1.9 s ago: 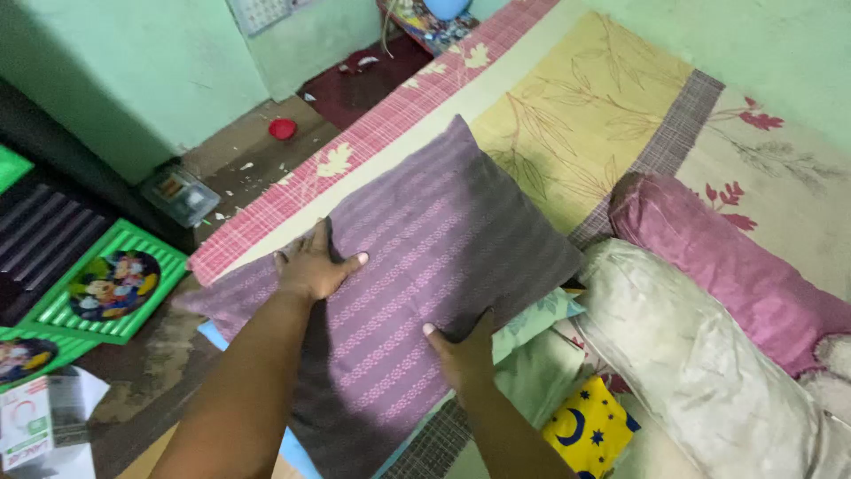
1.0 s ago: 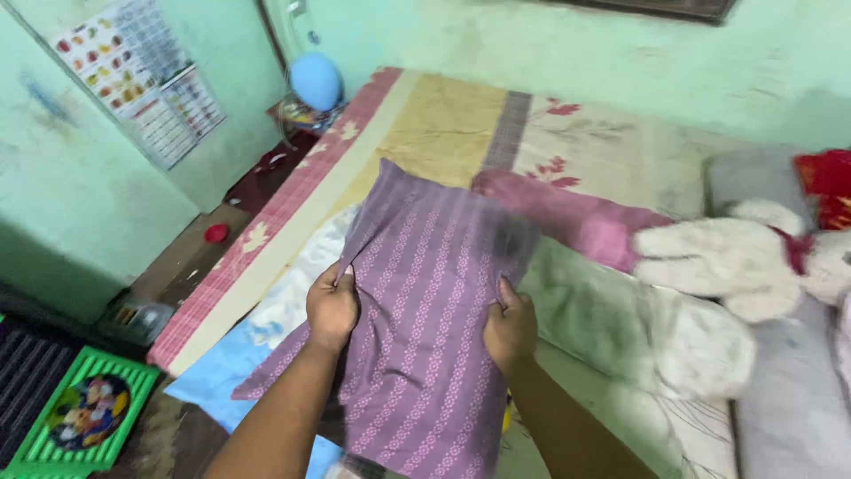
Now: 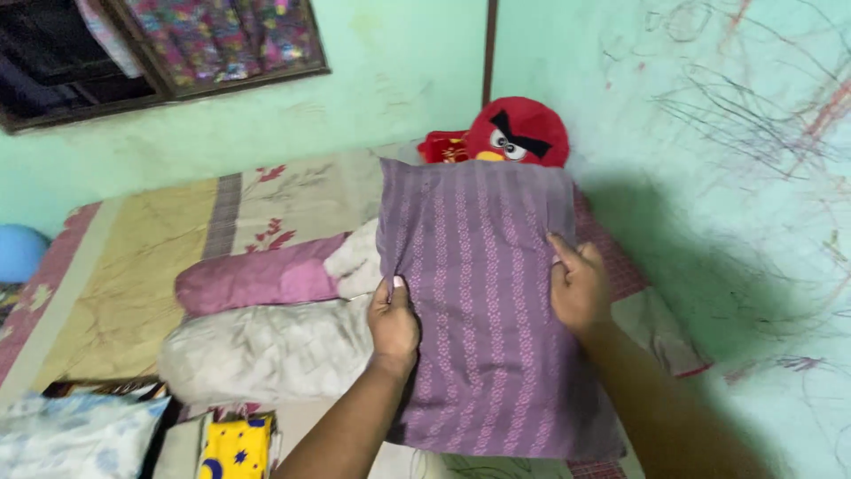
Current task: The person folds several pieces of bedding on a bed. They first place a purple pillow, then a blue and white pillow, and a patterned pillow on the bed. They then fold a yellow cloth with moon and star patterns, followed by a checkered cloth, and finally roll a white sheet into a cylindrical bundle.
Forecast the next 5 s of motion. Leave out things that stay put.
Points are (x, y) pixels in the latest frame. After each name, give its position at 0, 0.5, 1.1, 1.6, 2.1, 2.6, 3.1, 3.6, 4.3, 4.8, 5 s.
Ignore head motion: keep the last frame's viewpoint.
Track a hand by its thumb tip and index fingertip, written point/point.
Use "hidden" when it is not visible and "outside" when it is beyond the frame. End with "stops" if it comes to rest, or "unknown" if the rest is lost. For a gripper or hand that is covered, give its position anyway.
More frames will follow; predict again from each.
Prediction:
purple striped pillow: (485, 306) (566, 270) (567, 276) (556, 274) stops
blue and white floral pillow: (73, 442) (73, 442) (73, 442) (73, 442) (73, 442) (73, 442) (73, 442) (73, 442) outside outside outside
left hand: (398, 284)/(401, 269) (557, 303)/(519, 263) (561, 317)/(531, 282) (549, 343)/(523, 294) (424, 292)/(400, 259) (222, 343)/(198, 311) outside outside outside outside outside
right hand: (559, 267)/(547, 239) (618, 256)/(636, 235) (588, 296)/(621, 260) (580, 301)/(611, 271) (482, 282)/(493, 241) (315, 306)/(323, 263) (108, 380)/(121, 333) (51, 459)/(52, 412) outside outside outside

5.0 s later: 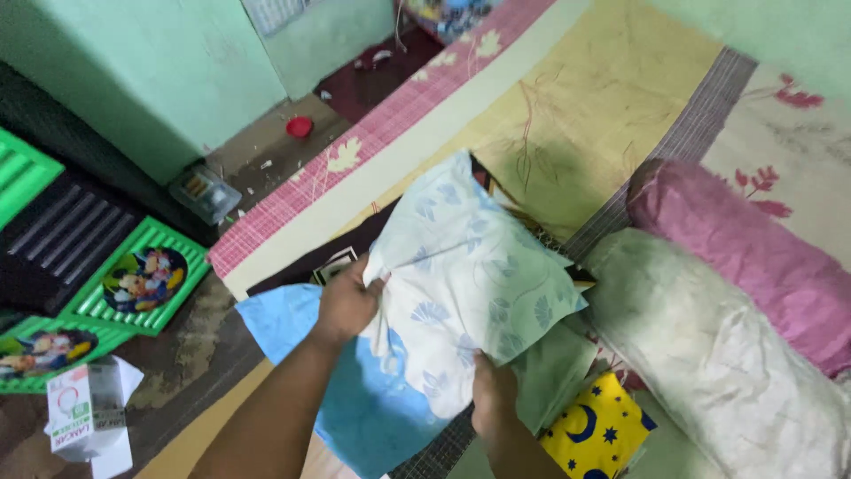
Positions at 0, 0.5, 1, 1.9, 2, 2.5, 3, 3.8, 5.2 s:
blue and white floral pillow: (419, 313) (521, 387) outside hidden hidden hidden hidden hidden hidden
left hand: (379, 285)/(375, 258) (440, 305)/(440, 268) outside/(811, 391) unknown
right hand: (481, 353)/(474, 366) (619, 365)/(606, 365) outside unknown

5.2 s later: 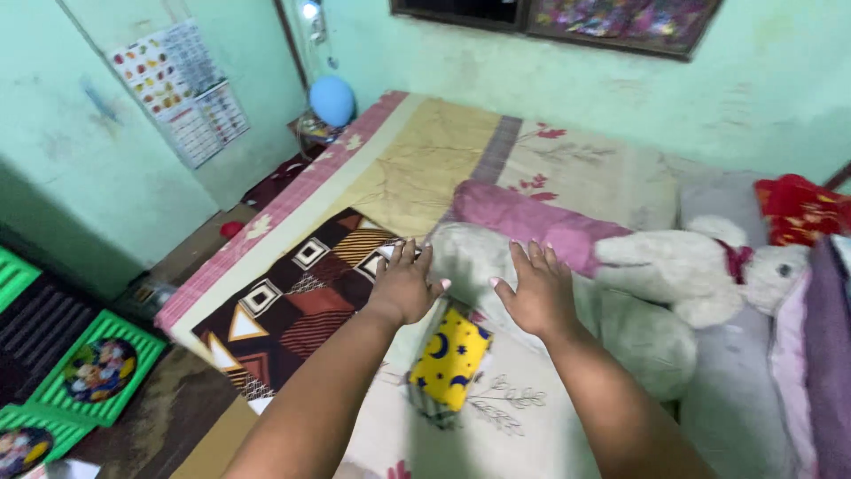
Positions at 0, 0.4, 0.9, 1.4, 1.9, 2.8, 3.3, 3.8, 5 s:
dark brown geometric-patterned pillow: (303, 309) (303, 309) (303, 309) (319, 312) (313, 310) (300, 288) (442, 288) (720, 320) outside
left hand: (442, 283)/(428, 249) (341, 286)/(324, 261) (307, 304)/(292, 288) (298, 295)/(279, 283) (293, 297)/(274, 288) (249, 255)/(240, 246) (389, 222)/(372, 220) (609, 216)/(587, 207) outside
right hand: (499, 285)/(514, 245) (402, 279)/(414, 242) (364, 302)/(379, 276) (345, 325)/(389, 335) (337, 326)/(383, 326) (366, 282)/(377, 278) (508, 262)/(535, 254) (805, 289)/outside outside

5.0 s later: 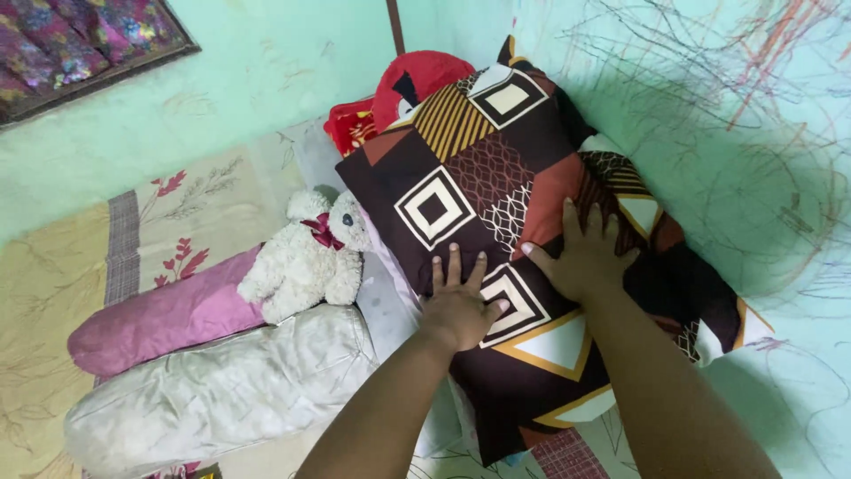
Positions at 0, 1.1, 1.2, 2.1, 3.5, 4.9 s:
dark brown geometric-patterned pillow: (532, 253) (467, 287) (467, 287) (467, 287) hidden hidden
left hand: (505, 301)/(481, 258) outside/(76, 435) outside outside outside outside
right hand: (525, 241)/(569, 201) (248, 360)/(262, 300) (191, 404)/(208, 338) outside outside outside

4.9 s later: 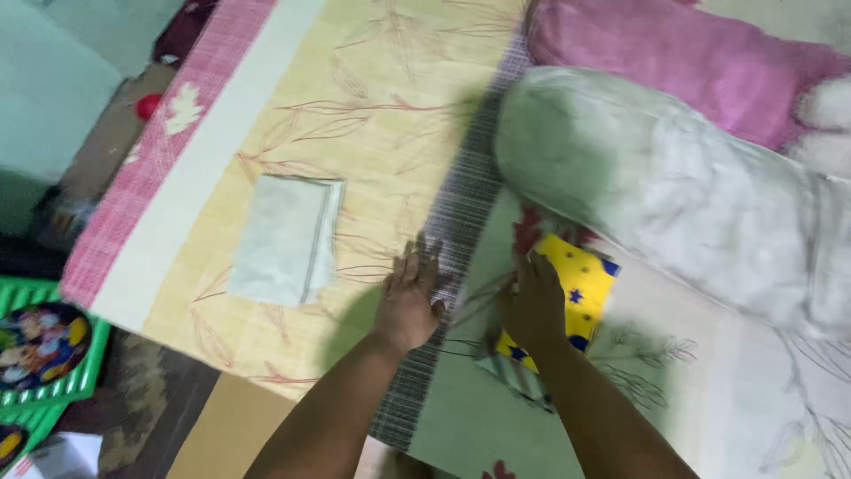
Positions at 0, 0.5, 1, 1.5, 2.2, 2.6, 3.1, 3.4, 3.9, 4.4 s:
yellow moon-and-star cloth: (569, 299) (560, 296) (434, 243) (313, 237) (287, 259) (230, 334) stops
checkered cloth: (519, 379) (531, 378) (428, 335) (331, 320) (463, 263) (497, 363) hidden hidden hidden hidden
left hand: (445, 302)/(435, 258) (531, 321)/(498, 285) (400, 283)/(387, 248) (296, 270)/(295, 277) (317, 300)/(290, 279) (429, 304)/(401, 223) outside unknown
right hand: (502, 290)/(518, 255) (552, 312)/(586, 310) (455, 260)/(472, 241) (357, 296)/(360, 291) (494, 266)/(497, 264) (559, 344)/(530, 316) outside unknown

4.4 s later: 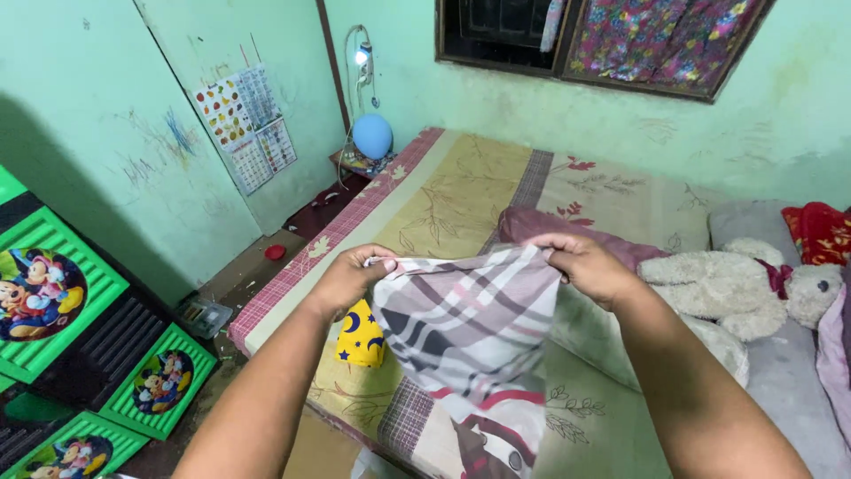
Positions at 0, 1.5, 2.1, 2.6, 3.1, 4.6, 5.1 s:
checkered cloth: (472, 333) (438, 224) (421, 294) (428, 338) (418, 165) (425, 330) (417, 334)
left hand: (393, 268)/(398, 262) (323, 154)/(317, 103) (357, 303)/(371, 308) (369, 358)/(380, 356) (328, 138)/(315, 81) (411, 407)/(415, 393) (476, 393)/(474, 370)
right hand: (550, 256)/(527, 238) (531, 105)/(526, 92) (484, 252)/(475, 253) (495, 345)/(511, 353) (482, 98)/(481, 65) (478, 404)/(484, 385) (514, 378)/(521, 356)

